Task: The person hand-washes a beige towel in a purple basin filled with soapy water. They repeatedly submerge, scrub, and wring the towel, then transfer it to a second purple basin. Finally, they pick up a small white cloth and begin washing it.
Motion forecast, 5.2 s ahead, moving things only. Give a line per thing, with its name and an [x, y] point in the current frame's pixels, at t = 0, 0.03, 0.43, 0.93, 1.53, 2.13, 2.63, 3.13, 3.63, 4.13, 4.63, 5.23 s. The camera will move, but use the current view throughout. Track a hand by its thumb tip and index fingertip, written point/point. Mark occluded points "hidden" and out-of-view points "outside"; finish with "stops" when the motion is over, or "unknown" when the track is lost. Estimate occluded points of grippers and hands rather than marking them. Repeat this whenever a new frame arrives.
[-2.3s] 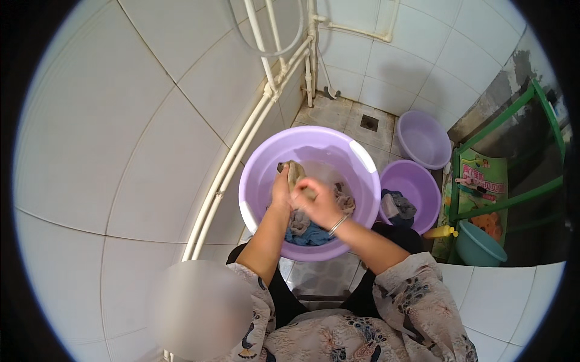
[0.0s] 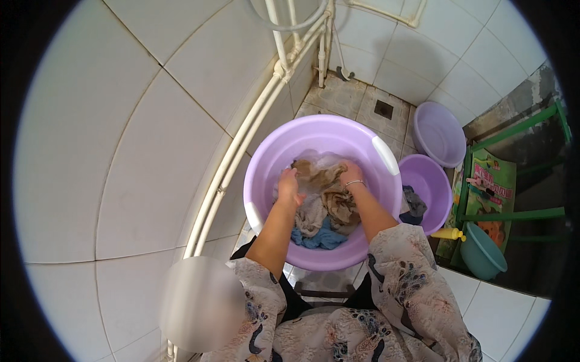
beige checkered towel: [326, 184] [329, 183] [313, 187] [331, 181] [337, 180] [344, 199] [328, 183] [323, 174] [311, 178] [345, 206] [307, 180] [332, 176]
left hand: [297, 167]/[291, 170] [297, 167]/[291, 169] [305, 162]/[313, 164] [304, 176]/[295, 167] [286, 157]/[296, 160] [332, 166]/[343, 171] [301, 157]/[312, 158] [280, 150]/[277, 144] [263, 142]/[260, 136] [325, 206]/[326, 160] [286, 166]/[300, 152] [294, 150]/[306, 151]
right hand: [339, 173]/[333, 168] [339, 170]/[333, 165] [303, 206]/[309, 197] [343, 169]/[347, 165] [380, 155]/[366, 152] [335, 165]/[343, 169] [347, 152]/[348, 160] [359, 159]/[346, 157] [346, 203]/[349, 194] [343, 167]/[323, 186] [333, 212]/[335, 194] [360, 150]/[348, 149]

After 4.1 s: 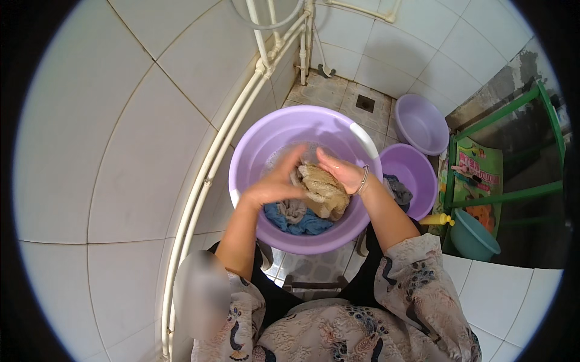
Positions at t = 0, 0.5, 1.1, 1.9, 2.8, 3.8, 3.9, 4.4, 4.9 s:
beige checkered towel: [323, 188] [285, 167] [309, 162] [293, 176] [299, 172] [309, 159] [301, 162] [301, 192] [307, 172]
left hand: [303, 189]/[302, 146] [263, 152]/[276, 139] [272, 141]/[284, 141] [280, 150]/[288, 152] [281, 163]/[277, 160] [289, 146]/[288, 143] [288, 144]/[293, 144] [289, 146]/[300, 155] [278, 146]/[288, 150]
right hand: [318, 150]/[301, 171] [313, 198]/[315, 182] [334, 135]/[324, 136] [285, 176]/[286, 162] [311, 163]/[308, 154] [332, 143]/[326, 141] [312, 153]/[310, 144] [293, 157]/[300, 158] [322, 156]/[318, 145]

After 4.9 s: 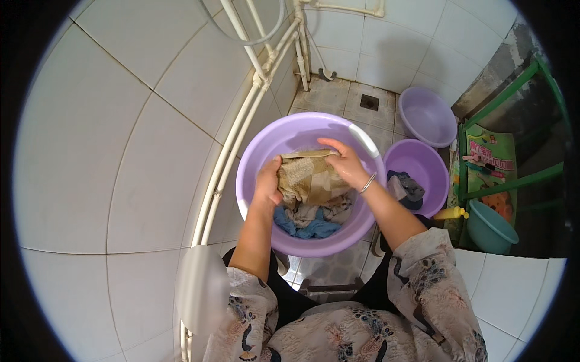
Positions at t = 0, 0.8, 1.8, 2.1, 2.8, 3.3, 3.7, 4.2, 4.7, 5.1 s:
beige checkered towel: [310, 177] [312, 174] [297, 173] [314, 183] [301, 174] [324, 181] [315, 171] [312, 162] [289, 166] [295, 184]
left hand: [280, 156]/[290, 158] [296, 151]/[306, 158] [283, 161]/[289, 159] [299, 154]/[311, 158] [290, 162]/[301, 162] [312, 154]/[322, 157] [299, 179]/[301, 170] [281, 159]/[274, 156] [263, 155]/[286, 143] [281, 173]/[288, 166]
right hand: [322, 161]/[317, 151] [317, 144]/[326, 151] [292, 170]/[291, 156] [303, 151]/[311, 156] [286, 190]/[291, 187] [315, 145]/[320, 154] [332, 133]/[331, 143] [330, 141]/[328, 130] [312, 202]/[304, 189] [321, 202]/[318, 193]

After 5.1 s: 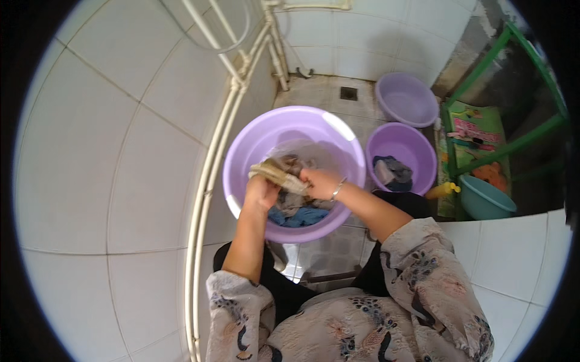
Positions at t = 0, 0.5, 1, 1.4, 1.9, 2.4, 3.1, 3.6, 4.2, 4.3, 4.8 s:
beige checkered towel: [281, 176] [292, 179] [289, 181] [288, 173] [284, 180] [284, 192] [281, 197] [293, 172] [288, 186] [284, 188] [277, 185]
small white mesh soap pouch: [383, 170] [383, 170] [380, 178] [393, 151] [329, 143] [284, 172] [250, 171] [255, 173] [290, 173] [283, 181] [298, 185]
left hand: [266, 166]/[273, 159] [272, 169]/[280, 171] [269, 174]/[273, 171] [268, 164]/[276, 157] [240, 177]/[273, 157] [233, 181]/[267, 158] [208, 187]/[234, 156] [218, 187]/[237, 161] [269, 181]/[286, 169] [268, 182]/[285, 173] [286, 179]/[296, 177]
right hand: [308, 190]/[304, 182] [373, 123]/[371, 119] [385, 177]/[390, 176] [401, 146]/[396, 145] [341, 136]/[330, 114] [338, 155]/[329, 150] [297, 179]/[290, 194] [321, 154]/[321, 157] [286, 177]/[291, 164] [288, 187]/[291, 174] [292, 168]/[296, 172]

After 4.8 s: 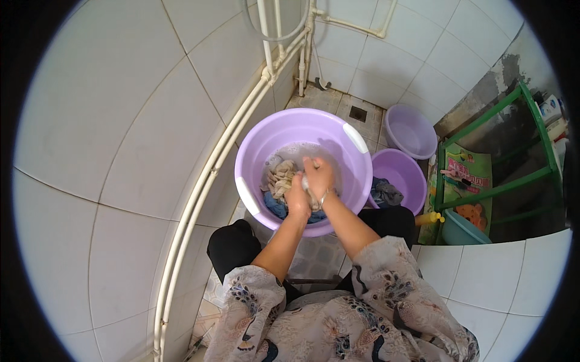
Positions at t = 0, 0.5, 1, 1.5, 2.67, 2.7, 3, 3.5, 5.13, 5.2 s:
beige checkered towel: [285, 178] [284, 174] [296, 176] [301, 167] [295, 174] [288, 176] [293, 177] [284, 185] [282, 161] [276, 163]
small white mesh soap pouch: [305, 183] [309, 176] [312, 169] [335, 145] [296, 170] [293, 171] [305, 178] [304, 215] [296, 218] [296, 218]
left hand: [297, 174]/[304, 175] [292, 166]/[301, 167] [285, 168]/[303, 160] [300, 176]/[324, 178] [285, 162]/[300, 159] [281, 160]/[298, 157] [288, 166]/[299, 163] [279, 167]/[287, 168] [283, 146]/[295, 155] [276, 147]/[288, 153]
right hand: [305, 165]/[307, 170] [299, 174]/[302, 175] [303, 173]/[315, 164] [342, 130]/[330, 122] [297, 167]/[302, 163] [293, 173]/[298, 169] [311, 162]/[316, 161] [300, 201]/[302, 200] [300, 156]/[301, 146] [290, 162]/[293, 155]

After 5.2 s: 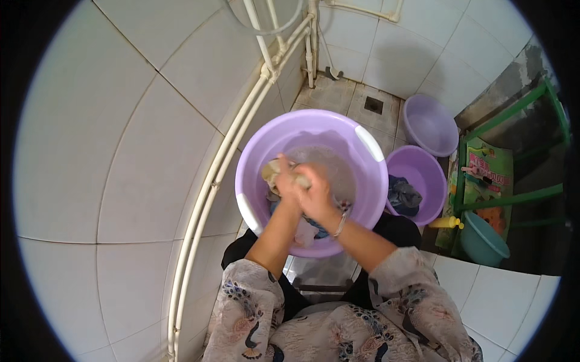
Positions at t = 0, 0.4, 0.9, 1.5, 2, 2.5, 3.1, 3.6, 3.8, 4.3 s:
beige checkered towel: [283, 176] [288, 174] [300, 178] [301, 175] [290, 182] [316, 170] [318, 166] [315, 198] [312, 188] [307, 187]
left hand: [283, 156]/[297, 162] [289, 162]/[299, 161] [307, 161]/[310, 163] [272, 151]/[287, 145] [287, 162]/[292, 158] [307, 157]/[318, 159] [290, 153]/[304, 151] [279, 200]/[304, 194] [266, 199]/[298, 189] [289, 177]/[296, 177]
right hand: [297, 177]/[300, 168] [296, 174]/[303, 170] [316, 163]/[324, 170] [314, 183]/[320, 172] [292, 198]/[298, 176] [322, 156]/[330, 157] [348, 145]/[334, 147] [378, 191]/[349, 187] [391, 191]/[359, 190] [317, 190]/[317, 173]

